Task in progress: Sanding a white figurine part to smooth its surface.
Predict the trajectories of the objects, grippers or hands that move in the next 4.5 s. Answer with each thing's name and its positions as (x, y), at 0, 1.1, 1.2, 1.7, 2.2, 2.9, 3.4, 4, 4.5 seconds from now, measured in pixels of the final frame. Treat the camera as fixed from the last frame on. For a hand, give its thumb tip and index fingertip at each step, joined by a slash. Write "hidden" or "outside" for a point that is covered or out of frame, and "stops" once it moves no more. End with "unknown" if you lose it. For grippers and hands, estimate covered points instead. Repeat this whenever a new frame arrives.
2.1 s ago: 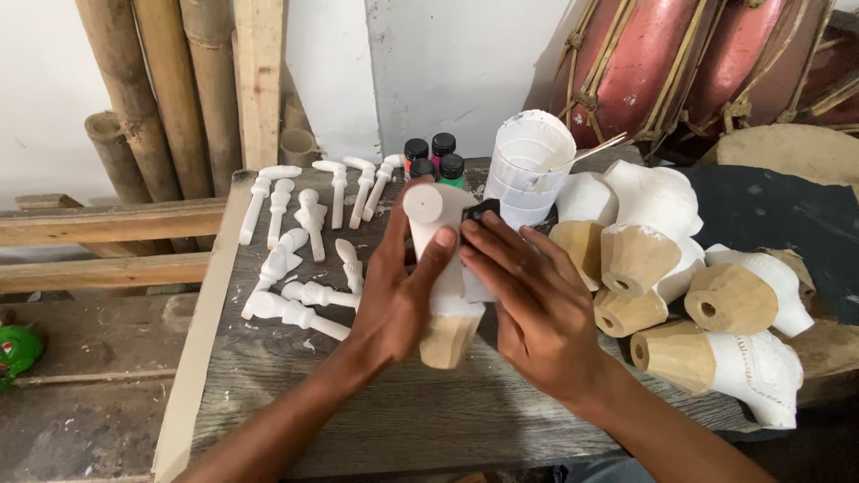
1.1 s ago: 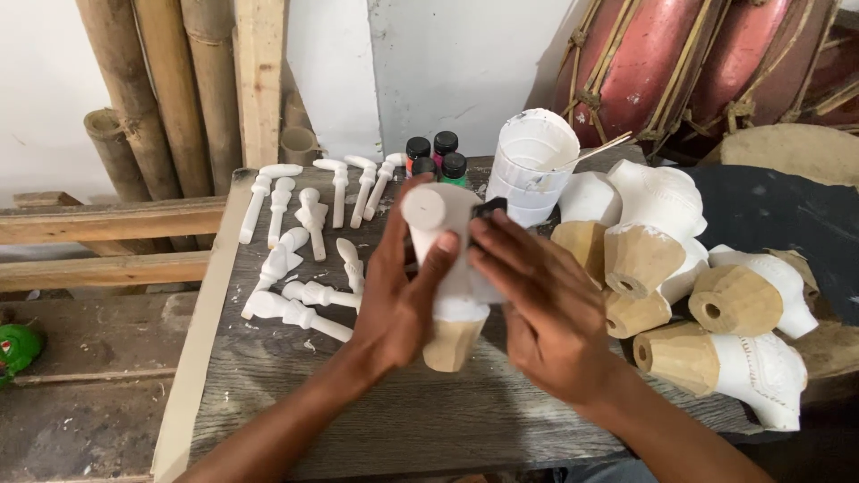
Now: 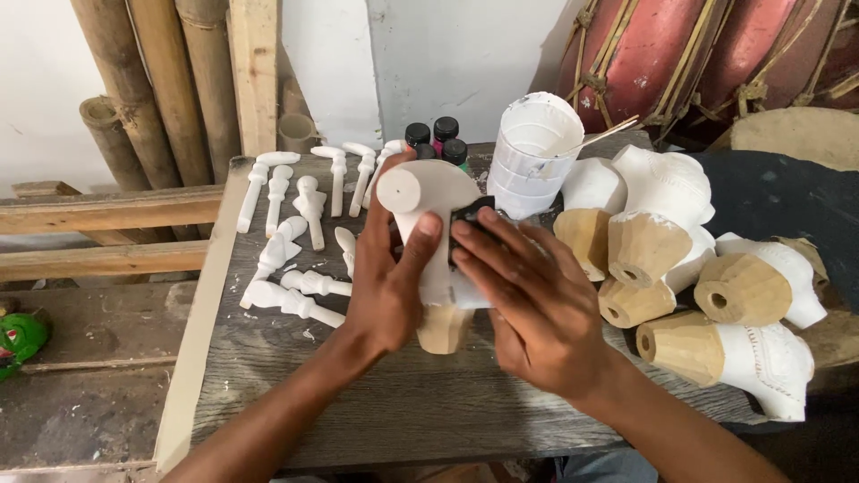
white figurine torso with wooden base: (438, 258) (460, 270) (470, 271) (454, 271) (438, 256) (458, 267) (448, 256) (470, 272) (468, 268)
dark gray sandpaper piece: (472, 250) (508, 249) (521, 242) (497, 240) (477, 276) (570, 255) (521, 276) (553, 236) (555, 273)
left hand: (430, 216)/(417, 159) (465, 259)/(462, 193) (484, 272)/(459, 181) (464, 247)/(450, 173) (434, 216)/(423, 156) (459, 234)/(446, 163) (444, 222)/(427, 150) (488, 266)/(474, 181) (477, 256)/(456, 167)
right hand: (490, 282)/(461, 252) (519, 260)/(509, 215) (529, 253)/(517, 206) (513, 269)/(491, 226) (501, 303)/(458, 281) (603, 257)/(602, 243) (557, 287)/(595, 284) (513, 256)/(544, 233) (521, 263)/(545, 251)

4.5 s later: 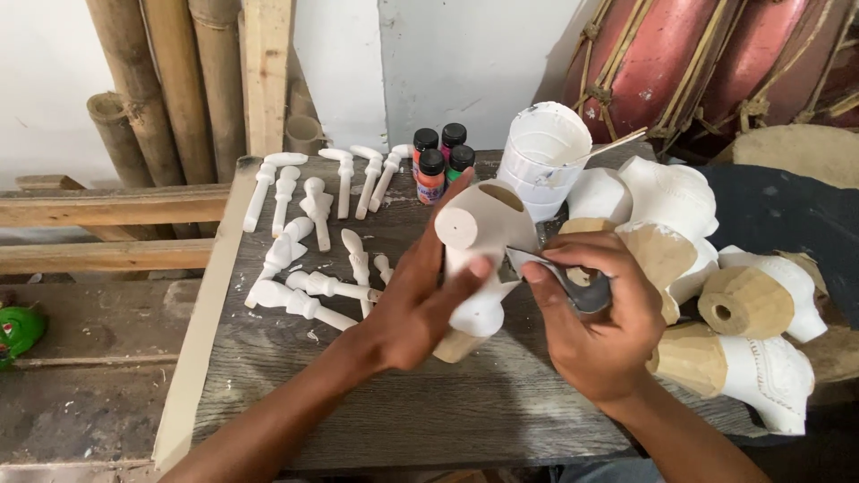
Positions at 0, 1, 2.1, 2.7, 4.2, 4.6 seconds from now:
white figurine torso with wooden base: (478, 271) (492, 311) (478, 313) (475, 316) (469, 295) (472, 305)
dark gray sandpaper piece: (564, 278) (577, 279) (555, 276) (539, 298) (577, 263) (549, 263)
left hand: (489, 259)/(467, 171) (533, 341)/(521, 228) (520, 329)/(520, 238) (517, 334)/(509, 239) (495, 298)/(458, 205) (483, 318)/(473, 219)
right hand: (530, 267)/(554, 256) (536, 278)/(564, 275) (511, 263)/(532, 273) (493, 299)/(503, 285) (547, 258)/(578, 251) (525, 277)/(585, 236)

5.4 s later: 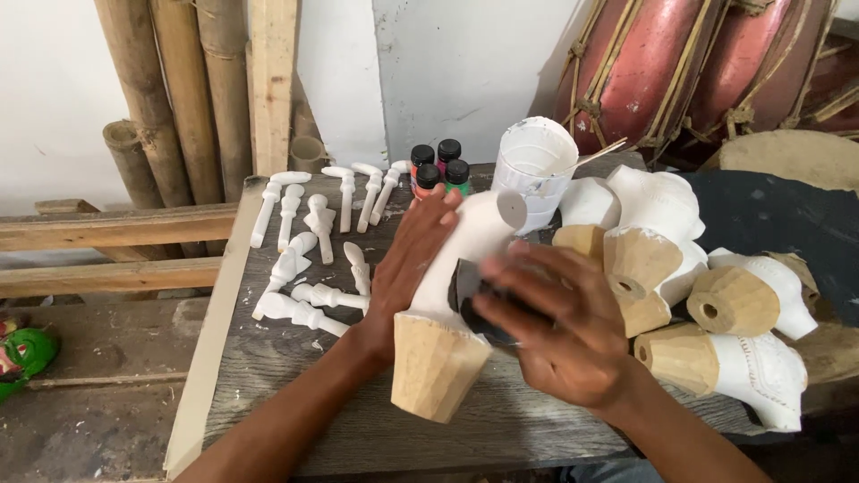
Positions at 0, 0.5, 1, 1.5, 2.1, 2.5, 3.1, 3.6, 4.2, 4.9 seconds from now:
white figurine torso with wooden base: (454, 303) (461, 307) (455, 300) (447, 286) (454, 309) (455, 311) (454, 316) (457, 312) (456, 308) (462, 316)
dark gray sandpaper piece: (486, 298) (501, 289) (504, 281) (493, 262) (496, 300) (505, 307) (499, 322) (504, 313) (506, 309) (513, 307)
left hand: (459, 306)/(450, 218) (471, 316)/(473, 231) (480, 324)/(464, 226) (458, 306)/(456, 216) (468, 299)/(473, 238) (473, 314)/(474, 243) (463, 282)/(471, 244) (464, 277)/(474, 242) (471, 294)/(473, 239) (465, 276)/(480, 248)
right hand: (507, 305)/(482, 294) (535, 297)/(493, 285) (531, 286)/(493, 281) (521, 266)/(484, 266) (531, 307)/(494, 309) (516, 311)/(490, 305) (507, 333)/(481, 326) (502, 320)/(493, 328) (508, 317)/(490, 313) (506, 312)/(501, 316)

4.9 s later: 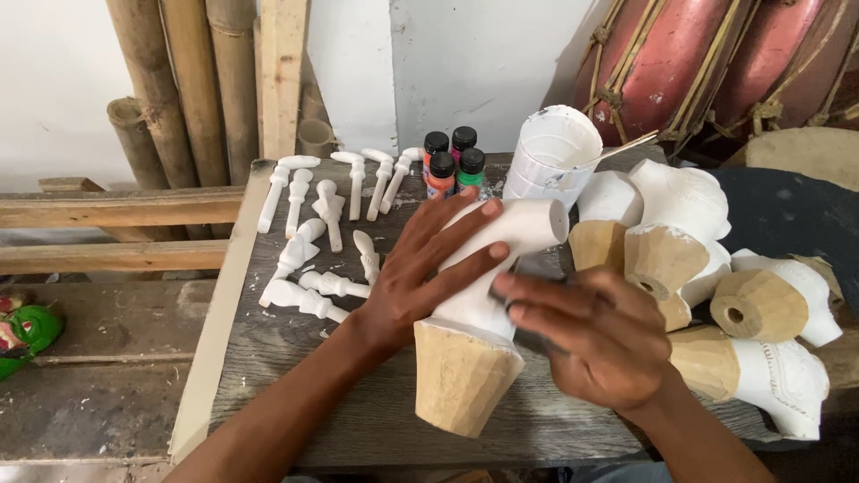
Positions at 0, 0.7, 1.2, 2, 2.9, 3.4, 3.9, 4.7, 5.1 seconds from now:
white figurine torso with wooden base: (479, 313) (473, 308) (470, 299) (462, 292) (457, 290) (471, 300) (474, 298) stops
dark gray sandpaper piece: (534, 306) (532, 319) (534, 297) (534, 307) (528, 303) (539, 296) (537, 297) (531, 306) (540, 277)
left hand: (482, 270)/(501, 242) (489, 292)/(495, 234) (490, 302)/(487, 226) (473, 284)/(468, 218) (471, 290)/(468, 214) (487, 291)/(487, 224) (486, 277)/(488, 224) (491, 279)/(501, 235) (502, 286)/(492, 226)
right hand: (526, 311)/(521, 314) (516, 329)/(513, 324) (538, 297)/(517, 294) (556, 293)/(516, 289) (526, 302)/(502, 294) (542, 292)/(518, 271) (533, 286)/(514, 275) (544, 307)/(510, 300) (549, 274)/(530, 255)

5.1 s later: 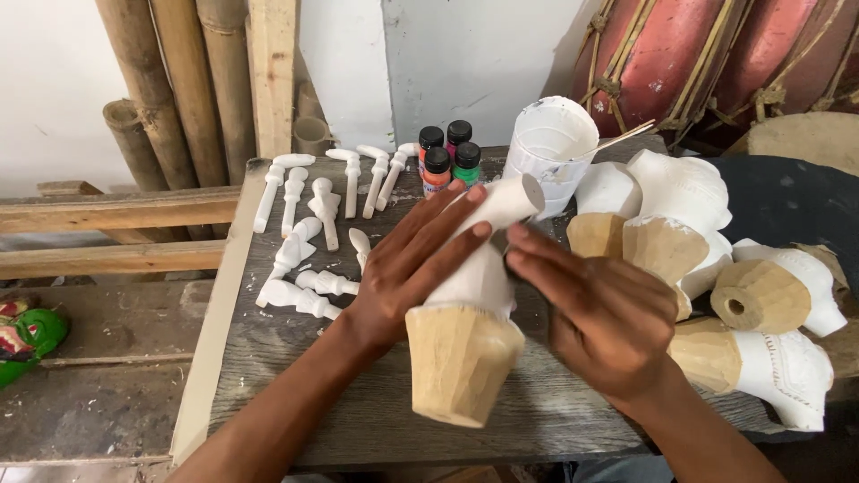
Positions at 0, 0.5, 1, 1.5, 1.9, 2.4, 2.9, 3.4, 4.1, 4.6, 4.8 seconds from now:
dark gray sandpaper piece: (532, 275) (518, 280) (520, 286) (527, 269) (523, 281) (525, 278) (523, 282) (528, 295) (532, 292) (534, 308) (534, 267)
left hand: (495, 285)/(482, 224) (490, 293)/(474, 217) (480, 281)/(486, 225) (492, 292)/(486, 230) (483, 299)/(487, 235) (486, 292)/(490, 237) (481, 294)/(485, 235) (488, 280)/(487, 234) (479, 270)/(492, 239) (474, 266)/(492, 244) (479, 273)/(490, 236)
right hand: (540, 272)/(520, 253) (527, 290)/(500, 272) (516, 308)/(502, 279) (562, 272)/(514, 260) (547, 283)/(504, 273) (520, 285)/(506, 271) (503, 308)/(496, 272) (524, 296)/(504, 286) (530, 297)/(513, 288) (533, 309)/(513, 303) (561, 266)/(521, 259)

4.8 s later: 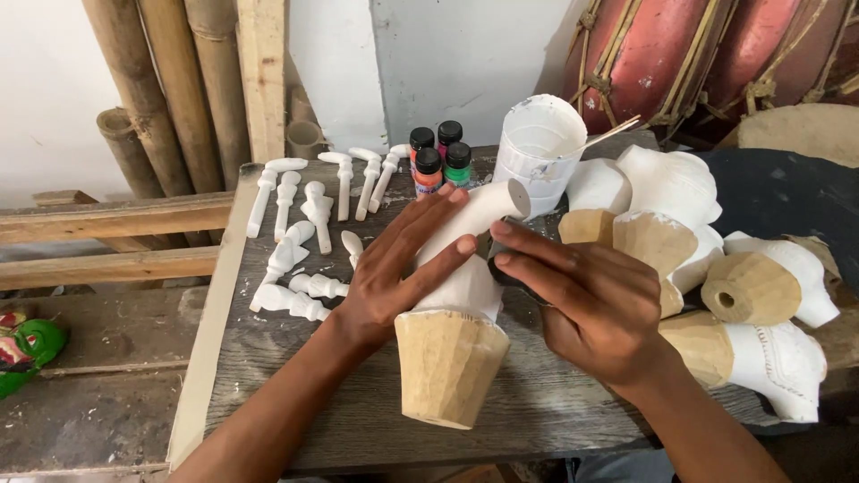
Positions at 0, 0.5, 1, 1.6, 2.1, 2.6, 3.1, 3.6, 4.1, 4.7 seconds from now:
white figurine torso with wooden base: (458, 303) (458, 299) (462, 303) (464, 311) (464, 313) (468, 311) (463, 313) (472, 321) (467, 307) (464, 315)
dark gray sandpaper piece: (518, 266) (514, 301) (514, 304) (520, 299) (519, 306) (526, 309) (516, 292) (537, 331) (525, 308) (528, 308)
left hand: (466, 272)/(473, 236) (466, 260)/(472, 231) (467, 265)/(477, 239) (470, 261)/(480, 249) (468, 262)/(483, 249) (482, 268)/(481, 255) (470, 271)/(483, 260) (488, 285)/(488, 273) (480, 265)/(479, 256) (476, 270)/(485, 263)
right hand: (546, 264)/(505, 258) (511, 304)/(487, 293) (526, 306)/(496, 302) (523, 296)/(498, 292) (522, 302)/(495, 297) (527, 309)/(507, 308) (519, 292)/(496, 286) (538, 331)/(513, 329) (524, 306)/(502, 303) (508, 322)/(499, 301)

